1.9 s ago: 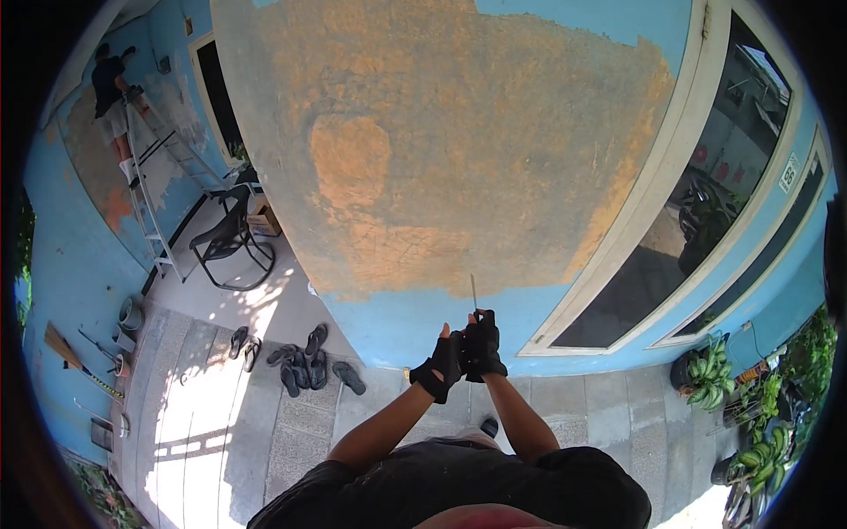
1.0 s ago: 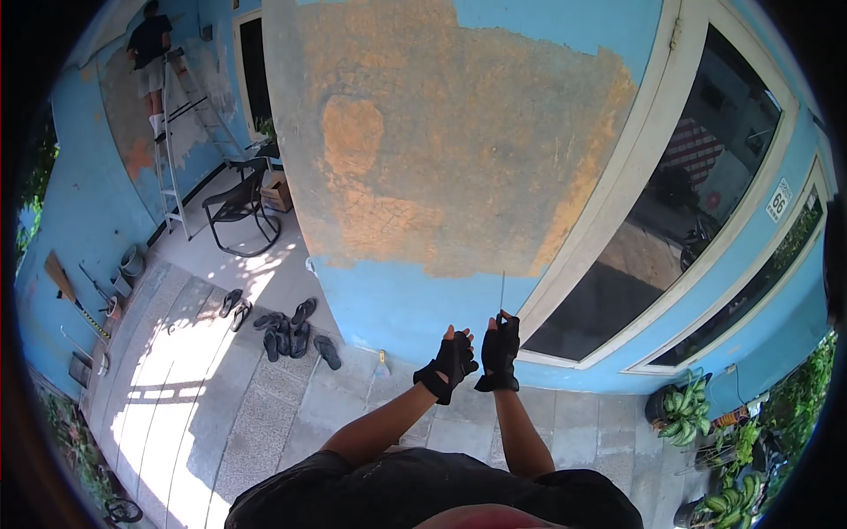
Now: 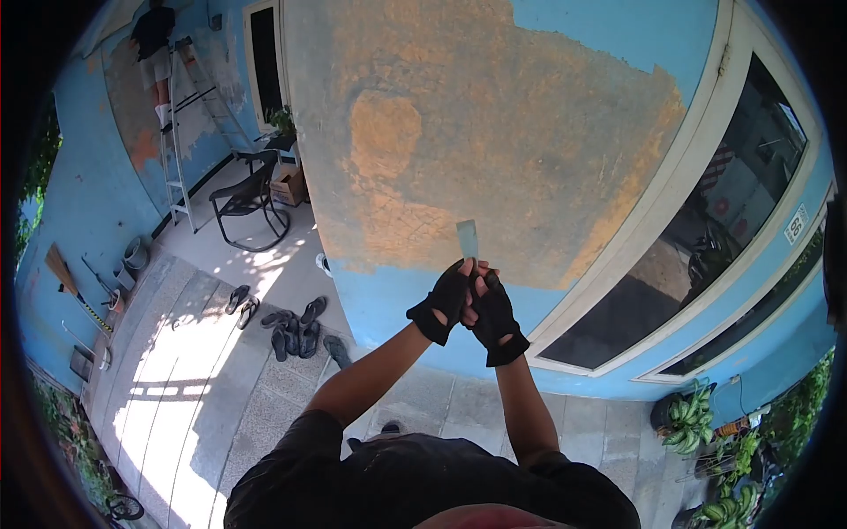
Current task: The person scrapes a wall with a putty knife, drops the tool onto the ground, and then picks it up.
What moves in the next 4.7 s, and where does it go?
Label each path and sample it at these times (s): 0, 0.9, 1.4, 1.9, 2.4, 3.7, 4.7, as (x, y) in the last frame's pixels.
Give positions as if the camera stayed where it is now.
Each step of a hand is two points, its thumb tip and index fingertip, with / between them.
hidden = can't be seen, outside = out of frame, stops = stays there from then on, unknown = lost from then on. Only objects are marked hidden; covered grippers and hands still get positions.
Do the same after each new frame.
metal putty knife with dark handle: (471, 255) (511, 28) (512, 26) (512, 21) (512, 22) (510, 51) (501, 339)
left hand: (468, 258)/(484, 264) (509, 12)/(516, 30) (508, 7)/(514, 25) outside/(517, 21) (506, 4)/(510, 23) (510, 30)/(516, 51) (502, 363)/(503, 356)
right hand: (483, 276)/(469, 274) (517, 37)/(513, 28) (516, 33)/(515, 27) (513, 31)/(516, 27) (515, 30)/(516, 29) (515, 59)/(512, 48) (496, 346)/(497, 347)

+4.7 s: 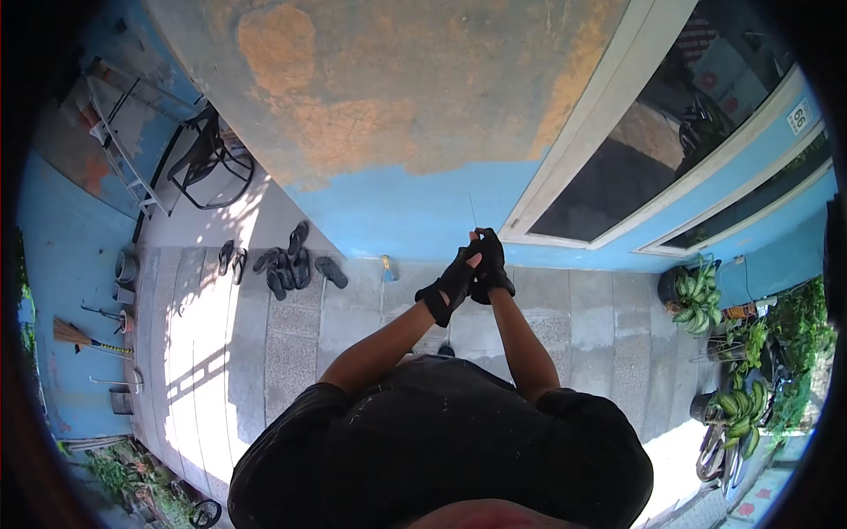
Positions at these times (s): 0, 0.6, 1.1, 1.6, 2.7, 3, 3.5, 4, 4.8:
metal putty knife with dark handle: (475, 225) (480, 210) (475, 208) (403, 258) (369, 277) (432, 224) (448, 224) (426, 224) (435, 230)
left hand: (477, 253)/(480, 244) (429, 235)/(464, 235) (443, 223)/(472, 223) (455, 213)/(470, 220) (474, 256)/(462, 221) (463, 263)/(460, 237) (501, 254)/(493, 224) (495, 254)/(490, 223) (536, 321)/(547, 303)
right hand: (471, 233)/(473, 233) (474, 230)/(482, 217) (461, 229)/(455, 219) (408, 286)/(390, 279) (364, 312)/(355, 310) (419, 250)/(410, 239) (459, 246)/(460, 245) (448, 244)/(448, 239) (451, 252)/(451, 243)

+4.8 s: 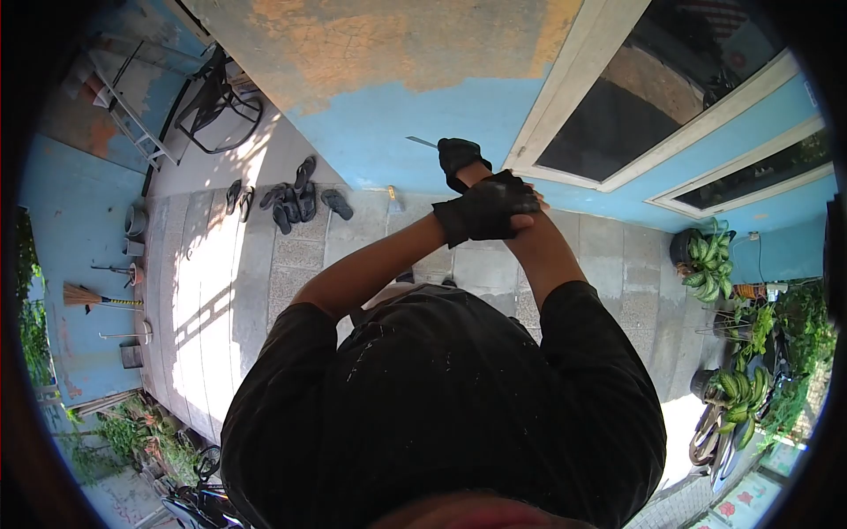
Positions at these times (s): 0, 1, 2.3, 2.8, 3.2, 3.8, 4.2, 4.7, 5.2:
metal putty knife with dark handle: (433, 144) (436, 113) (370, 84) outside hidden hidden hidden hidden hidden
left hand: (529, 224)/(542, 207) (414, 127)/(439, 121) (355, 55)/(360, 65) outside unknown
right hand: (449, 166)/(450, 158) (446, 115)/(422, 132) (374, 95)/(372, 92) outside outside unknown

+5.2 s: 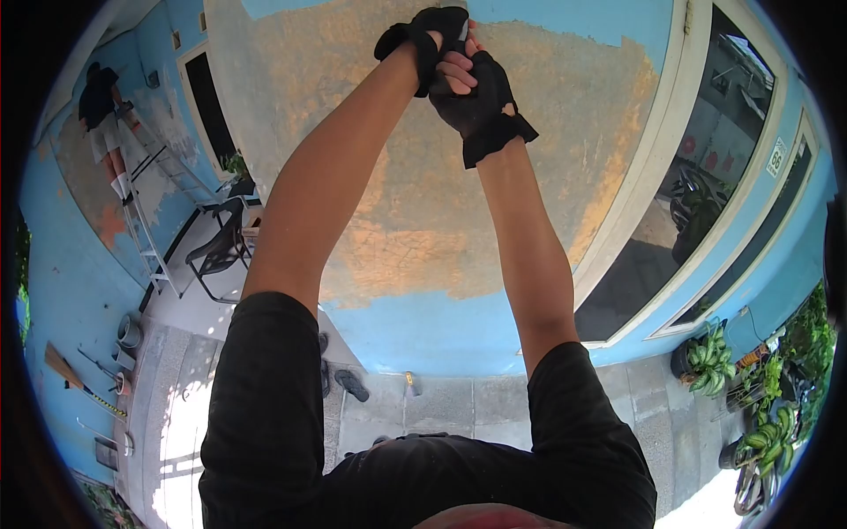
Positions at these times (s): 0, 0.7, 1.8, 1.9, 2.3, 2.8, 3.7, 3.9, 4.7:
left hand: (464, 13)/(471, 30) (469, 16)/(477, 33) (471, 5)/(478, 26) (470, 1)/(477, 24) (467, 3)/(474, 27) (468, 2)/(475, 28) (471, 3)/(475, 24) outside/(471, 25) (471, 1)/(472, 25)

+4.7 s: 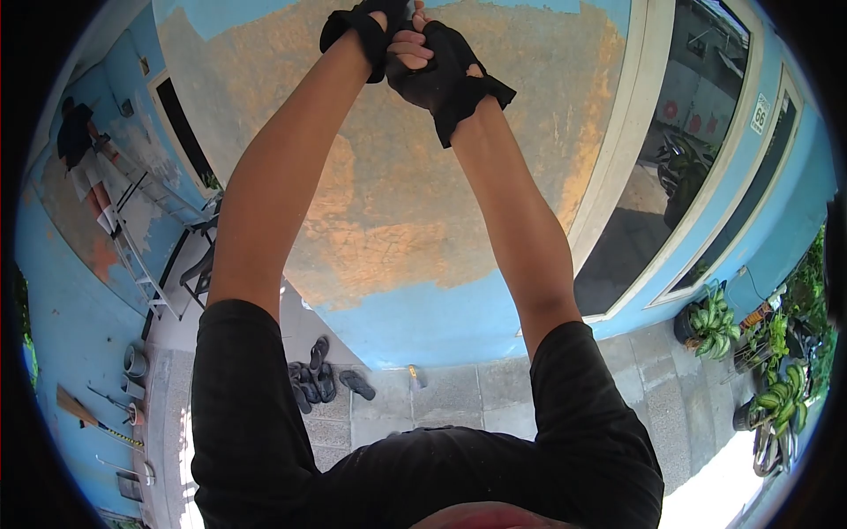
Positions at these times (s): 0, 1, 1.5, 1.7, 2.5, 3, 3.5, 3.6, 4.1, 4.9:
metal putty knife with dark handle: (410, 9) (411, 9) (404, 9) (406, 9) (411, 10) (412, 1) (410, 9) (413, 13) (477, 283) (457, 314)
left hand: outside/(416, 12) outside/(417, 7) outside/(409, 12) outside/(411, 12) outside/(415, 9) outside/(424, 6) outside/(415, 19) outside/(425, 14) (461, 294)/(480, 302) (466, 326)/(471, 329)
right hand: (417, 15)/(423, 19) (418, 15)/(425, 16) (413, 13)/(426, 14) (413, 16)/(421, 15) (417, 15)/(420, 15) (415, 10)/(421, 5) (410, 20)/(412, 14) (419, 23)/(421, 15) (466, 300)/(472, 288) (459, 333)/(463, 320)

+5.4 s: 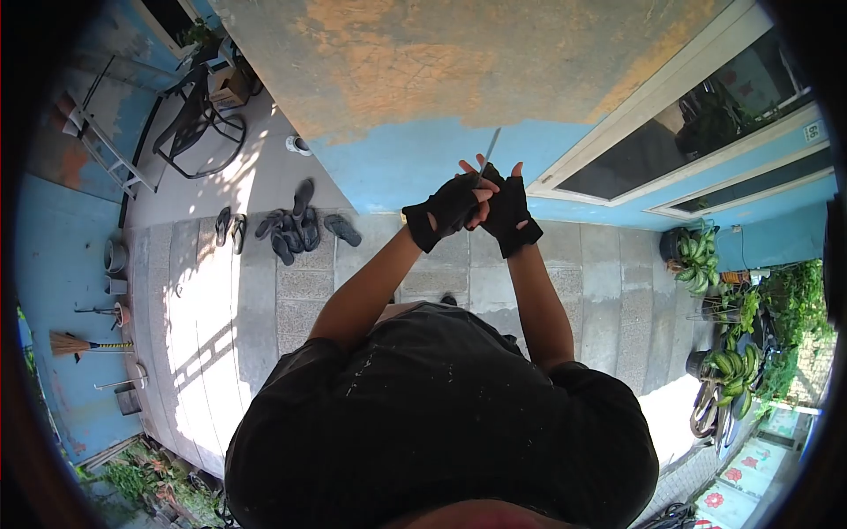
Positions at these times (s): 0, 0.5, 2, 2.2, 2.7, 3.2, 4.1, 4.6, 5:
metal putty knife with dark handle: (484, 164) (409, 151) (417, 169) (412, 180) (412, 172) (378, 155) (503, 148) (536, 141) (559, 122)
left hand: (487, 193)/(494, 195) (422, 169)/(428, 165) (417, 189)/(409, 189) (410, 200)/(403, 198) (415, 193)/(417, 188) (374, 158)/(394, 172) (437, 153)/(498, 162) (454, 135)/(515, 140) (462, 140)/(520, 143)
right hand: (521, 162)/(477, 152) (493, 167)/(436, 152) (482, 177)/(429, 161) (491, 175)/(432, 155) (472, 180)/(422, 167) (419, 182)/(402, 180) (481, 165)/(484, 166) (514, 159)/(517, 159) (537, 132)/(531, 127)

